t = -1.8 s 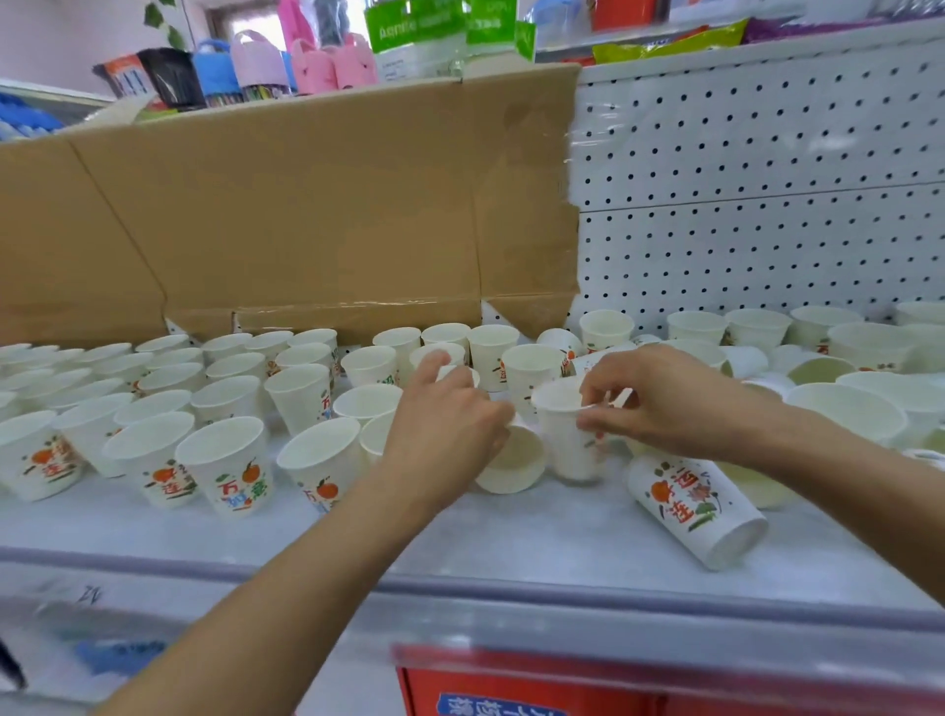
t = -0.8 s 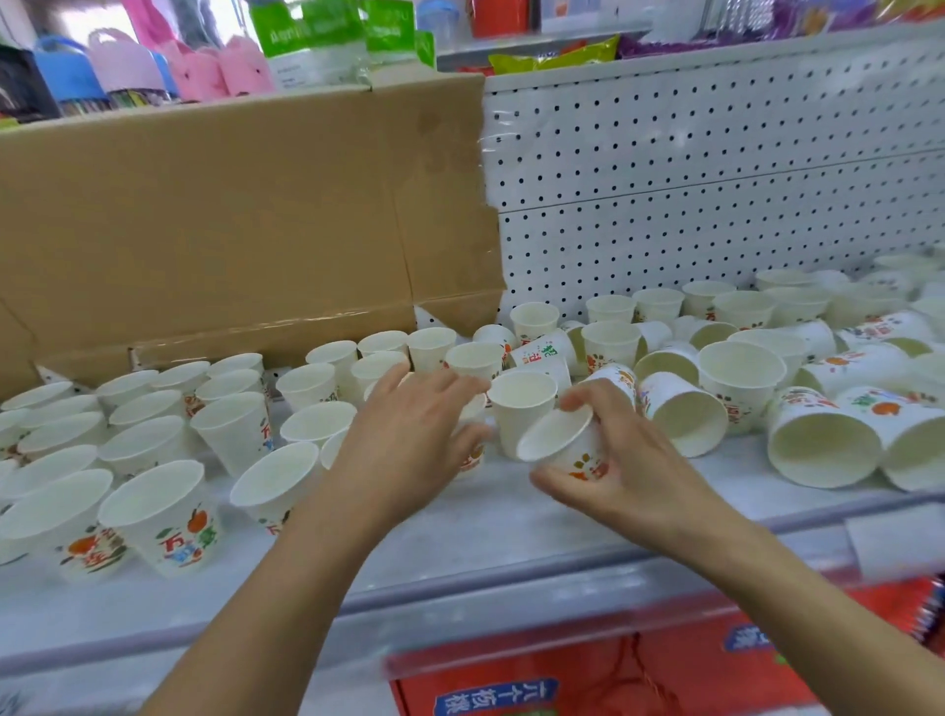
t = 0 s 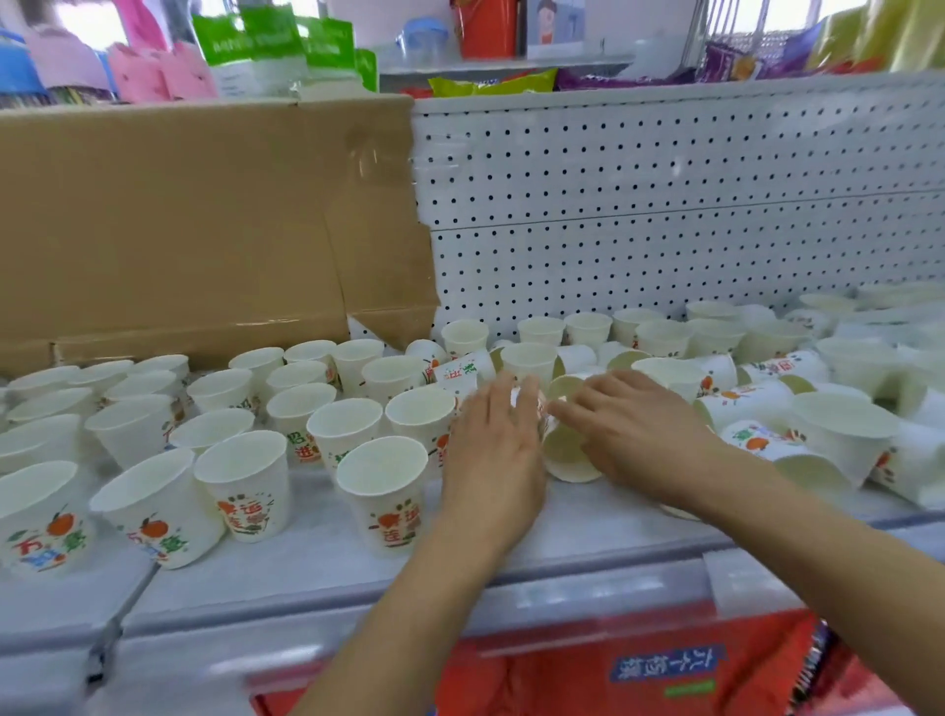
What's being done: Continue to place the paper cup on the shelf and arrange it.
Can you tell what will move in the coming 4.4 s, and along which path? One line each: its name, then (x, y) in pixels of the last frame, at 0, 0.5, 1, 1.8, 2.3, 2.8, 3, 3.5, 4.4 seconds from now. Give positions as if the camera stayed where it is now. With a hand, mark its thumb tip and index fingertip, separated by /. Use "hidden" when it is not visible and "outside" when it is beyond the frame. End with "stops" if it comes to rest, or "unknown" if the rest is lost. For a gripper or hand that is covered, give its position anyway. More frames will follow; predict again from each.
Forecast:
white printed paper cup: (422, 424) (422, 424) (422, 424) (422, 424) (422, 424) (422, 424) (422, 424) (422, 424) (433, 399)
white printed paper cup: (524, 402) (542, 418) (530, 444) (506, 442) stops
white printed paper cup: (573, 443) (599, 409) (584, 456) (590, 433) stops
white printed paper cup: (465, 376) (465, 376) (465, 376) (465, 376) (452, 373) (470, 361) (466, 363) (444, 354) (444, 354)
white printed paper cup: (425, 357) (425, 357) (425, 357) (425, 357) (425, 357) (409, 371) (395, 371) (410, 357) (468, 325)
white printed paper cup: hidden hidden (464, 402) (464, 402) (464, 402) (464, 402) (464, 402) (465, 413) (480, 369)
left hand: (527, 462)/(525, 388) (549, 440)/(518, 388) (550, 443)/(514, 381) (378, 380)/(395, 379) (388, 334)/(403, 329) (409, 355)/(431, 343) (408, 356)/(429, 340) (408, 357)/(414, 335) (483, 373)/(489, 356)
right hand: (607, 459)/(570, 425) (592, 367)/(607, 383) (561, 412)/(601, 415) (478, 349)/(478, 339) (463, 348)/(464, 330) (498, 358)/(453, 343) (501, 360)/(472, 363) (462, 383)/(463, 387) (546, 321)/(550, 327)

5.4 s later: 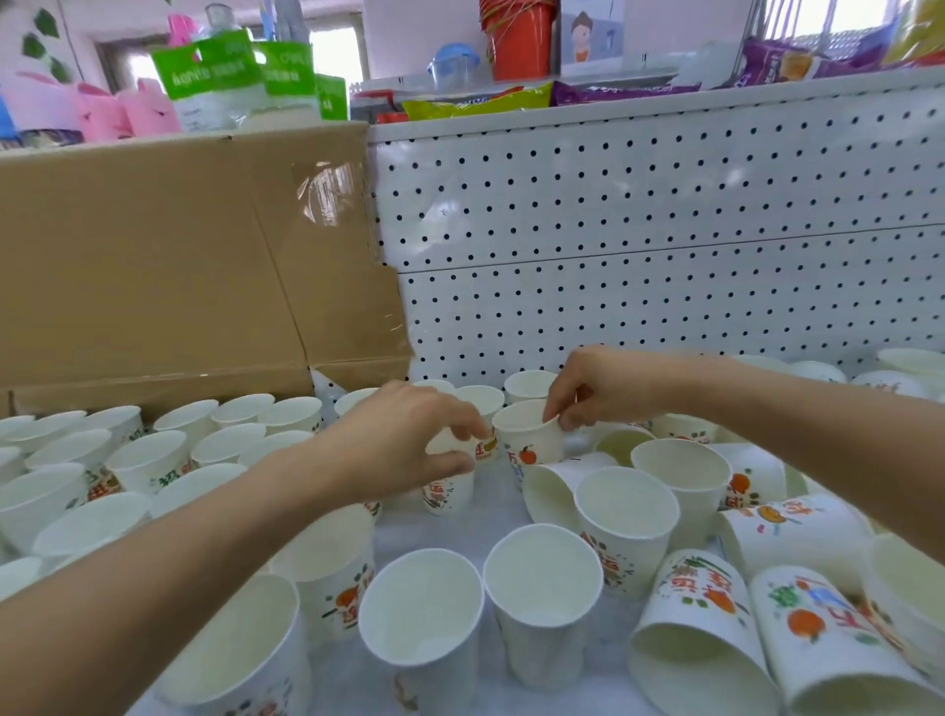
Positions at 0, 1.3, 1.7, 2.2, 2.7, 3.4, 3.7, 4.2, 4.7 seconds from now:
white printed paper cup: (543, 598) (552, 601) (503, 580) (474, 552) (474, 552) (474, 552) (474, 552) (474, 552) hidden
white printed paper cup: (529, 438) (582, 467) (582, 467) hidden hidden hidden hidden hidden hidden
white printed paper cup: (626, 524) (606, 541) (571, 539) (572, 519) (572, 519) (572, 519) (572, 519) (572, 519) hidden
white printed paper cup: (701, 635) (701, 635) (701, 635) (700, 655) (562, 669) (503, 647) stops
white printed paper cup: (834, 642) (834, 642) (834, 642) (819, 646) (678, 631) (669, 661) (634, 638) stops
white printed paper cup: hidden hidden hidden hidden hidden outside outside (809, 590) (705, 627)
left hand: (481, 457)/(496, 430) (638, 678)/(588, 538) (562, 600)/(538, 503) (711, 643)/(724, 606) (580, 577)/(560, 547) outside/(734, 655) outside outside/(898, 534) outside
right hand: (563, 419)/(543, 427) (654, 557)/(626, 546) (624, 516)/(583, 479) (849, 641)/(817, 634) (690, 556)/(732, 616) outside/(942, 577) outside outside outside

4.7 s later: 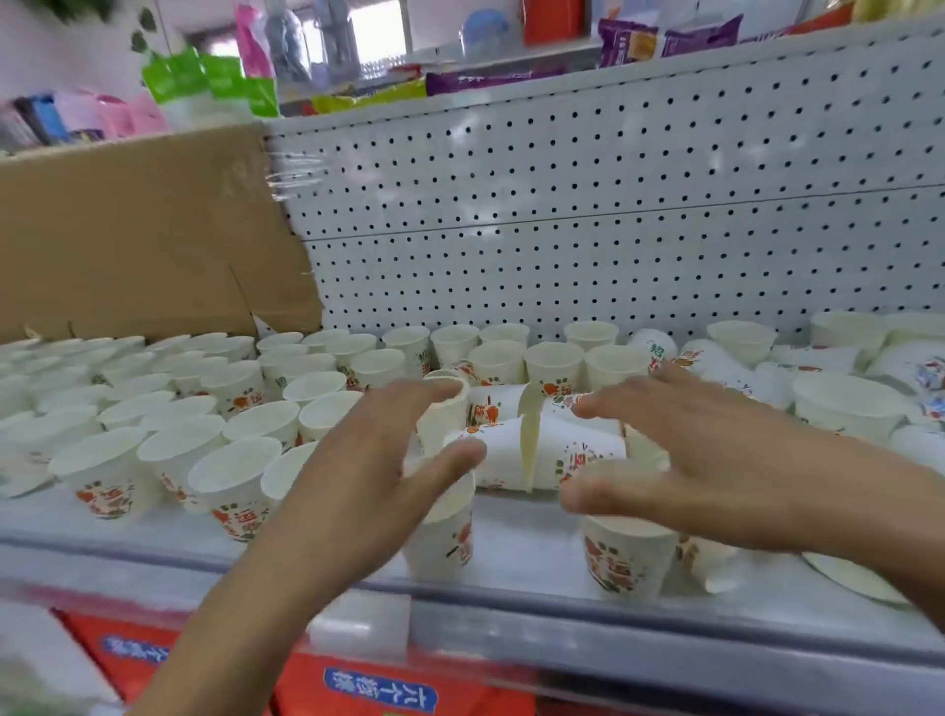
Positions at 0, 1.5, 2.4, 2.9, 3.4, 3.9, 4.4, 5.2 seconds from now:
white printed paper cup: (628, 531) (637, 497) stops
white printed paper cup: hidden (487, 406) (488, 375) (481, 399) stops
white printed paper cup: (499, 404) hidden (431, 383) (426, 369) (439, 371) hidden hidden hidden
white printed paper cup: hidden (492, 358) (492, 358) (492, 358) (493, 358) (474, 371) hidden hidden
white printed paper cup: (555, 369) (555, 369) (555, 369) (555, 369) (548, 371) (536, 382) (528, 386) (522, 366)
left hand: (491, 446)/(478, 367) (427, 392)/(437, 349) (451, 368)/(451, 356) (441, 350)/(448, 351) (500, 340)/(502, 341) (474, 352)/(487, 365) (521, 351)/(526, 358) (518, 353)/(525, 351)
right hand: (558, 493)/(547, 395) (489, 392)/(489, 359) (477, 381)/(477, 347) (494, 304)/(506, 309) (531, 344)/(527, 347) (543, 371)/(555, 379) (531, 339)/(539, 340) (581, 335)/(550, 335)

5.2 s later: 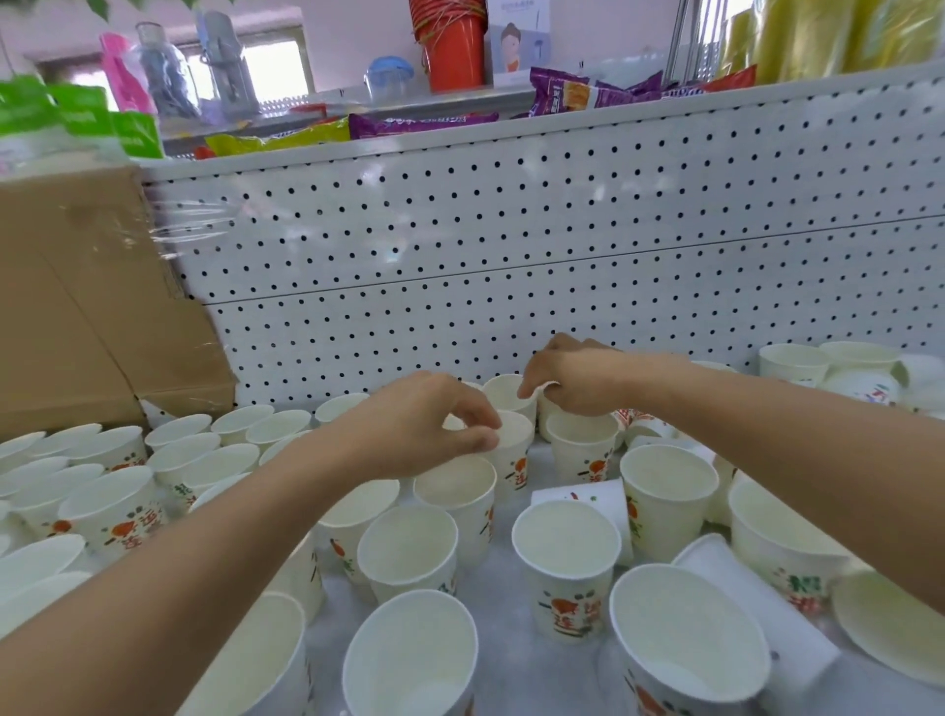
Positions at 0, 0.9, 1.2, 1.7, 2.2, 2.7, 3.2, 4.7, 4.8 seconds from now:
white printed paper cup: (687, 647) (687, 647) (665, 670) (576, 620) (576, 620) (576, 620) (576, 620) hidden hidden
white printed paper cup: (567, 564) (548, 572) (555, 587) (525, 592) hidden hidden hidden hidden hidden
white printed paper cup: (760, 605) (760, 605) (741, 610) (707, 618) (681, 605) (700, 614) (709, 624) stops
white printed paper cup: (586, 502) (586, 502) (586, 502) (586, 502) (612, 501) (590, 496) hidden hidden hidden
left hand: (499, 432)/(503, 426) (585, 579)/(595, 493) (589, 520)/(588, 456) (625, 488)/(611, 457) (634, 558)/(615, 487) (621, 540)/(600, 439) (771, 512)/(756, 439) (733, 426)/(700, 421) (712, 417)/(696, 421)
right hand: (551, 392)/(515, 394) (753, 570)/(673, 498) (677, 695)/(609, 618) (690, 598)/(682, 509) (671, 631)/(675, 527) (684, 689)/(706, 532) (891, 444)/(846, 409) (803, 394)/(805, 406) (739, 369)/(745, 378)

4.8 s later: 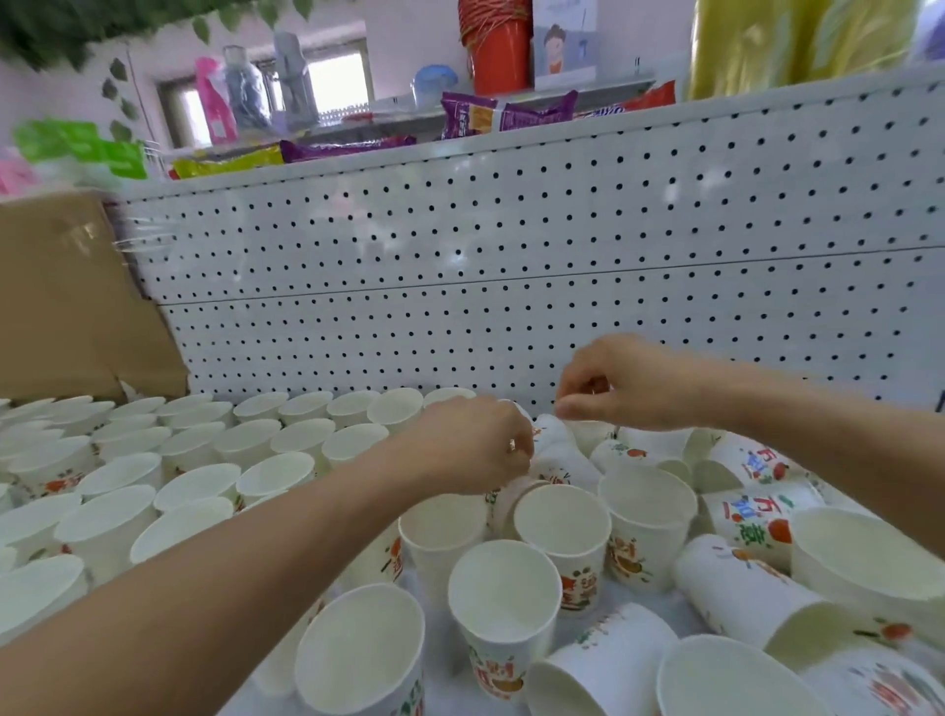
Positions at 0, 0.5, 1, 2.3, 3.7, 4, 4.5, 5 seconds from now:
white printed paper cup: (509, 502) (481, 479) (478, 497) (478, 497) hidden hidden hidden hidden
white printed paper cup: (507, 422) (507, 422) (499, 428) (563, 422) hidden hidden hidden hidden
white printed paper cup: (588, 431) (566, 431) (560, 435) (616, 409) (616, 409) (616, 409) hidden hidden
white printed paper cup: (602, 664) (602, 664) (602, 664) (602, 664) (595, 660) (589, 694) outside outside
white printed paper cup: (738, 682) (738, 682) (738, 682) (738, 682) (738, 682) (738, 682) outside outside
white printed paper cup: (756, 595) (756, 595) (756, 595) (756, 595) (741, 562) (725, 569) stops
left hand: (528, 455)/(527, 456) (483, 438)/(483, 440) (490, 390)/(512, 383) (551, 456)/(553, 425) (618, 596)/(625, 572) (609, 578)/(623, 532) outside/(603, 674) unknown
right hand: (550, 409)/(572, 419) (530, 408)/(570, 403) (521, 421)/(559, 422) (626, 417)/(629, 420) (721, 499)/(682, 497) (713, 507)/(670, 474) outside/(639, 701) outside

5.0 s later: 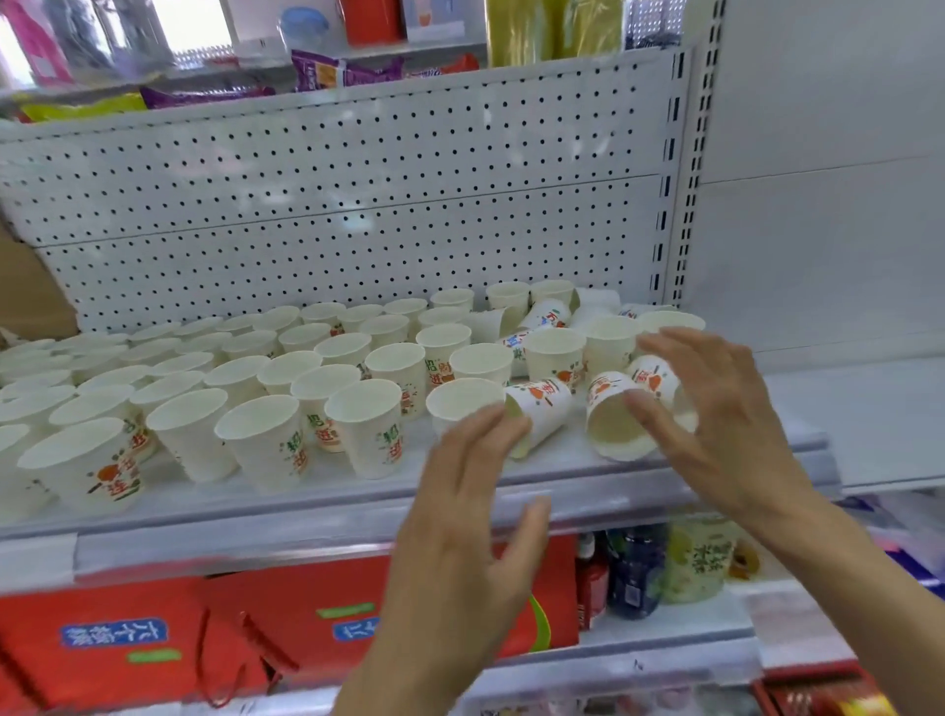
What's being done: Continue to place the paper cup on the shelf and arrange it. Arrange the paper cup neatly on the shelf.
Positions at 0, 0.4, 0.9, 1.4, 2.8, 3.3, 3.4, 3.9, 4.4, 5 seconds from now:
white printed paper cup: (537, 413) (537, 413) (549, 412) (543, 395) (548, 402) (479, 432) (495, 427) (499, 416) (439, 467) (439, 467)
white printed paper cup: (620, 415) (620, 415) (620, 415) (620, 415) (624, 336) (598, 403) (596, 404) (602, 411) stops
white printed paper cup: (664, 387) (664, 387) (673, 389) (673, 377) hidden (703, 354) stops
white printed paper cup: hidden hidden hidden hidden hidden hidden hidden (627, 312) (627, 312) (653, 318)
left hand: (545, 501)/(529, 416) (561, 432)/(505, 372) (563, 430)/(509, 369) (570, 404)/(508, 342) (589, 355)/(524, 324) (529, 425)/(460, 388) (507, 429)/(475, 381) (558, 407)/(553, 375) (572, 351)/(583, 343) (614, 273)/(613, 258)
right hand: (628, 390)/(638, 340) (656, 405)/(671, 339) (648, 428)/(648, 349) (669, 405)/(661, 338) (631, 362)/(632, 279) (600, 433)/(553, 348) (591, 435)/(548, 353) (674, 271)/(642, 258) (658, 311)/(642, 311) (625, 318)/(633, 304)

